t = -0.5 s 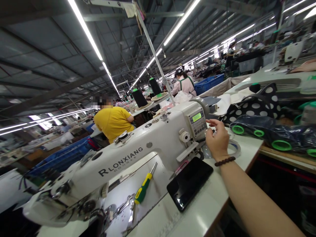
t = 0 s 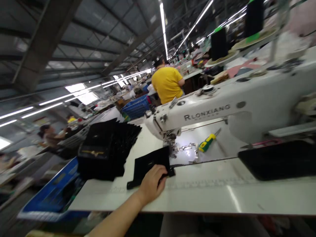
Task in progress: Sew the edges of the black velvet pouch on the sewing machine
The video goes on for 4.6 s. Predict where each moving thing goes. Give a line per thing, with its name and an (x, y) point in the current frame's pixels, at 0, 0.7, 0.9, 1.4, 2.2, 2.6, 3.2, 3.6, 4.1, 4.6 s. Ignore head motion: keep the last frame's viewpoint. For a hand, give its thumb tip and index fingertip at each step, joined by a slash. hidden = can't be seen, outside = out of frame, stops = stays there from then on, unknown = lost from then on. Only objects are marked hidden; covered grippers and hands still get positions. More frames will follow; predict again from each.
black velvet pouch: (151, 166) (154, 163) (156, 162) (156, 156) (157, 154) (156, 154) (156, 154) (155, 150) (154, 154) (156, 155)
left hand: (163, 178)/(168, 174) (169, 175)/(175, 171) (169, 172)/(175, 167) (170, 163)/(176, 159) (170, 162)/(173, 160) (170, 162)/(172, 159) (170, 161)/(174, 157) (167, 154)/(169, 152) (166, 160)/(168, 159) (171, 160)/(174, 155)

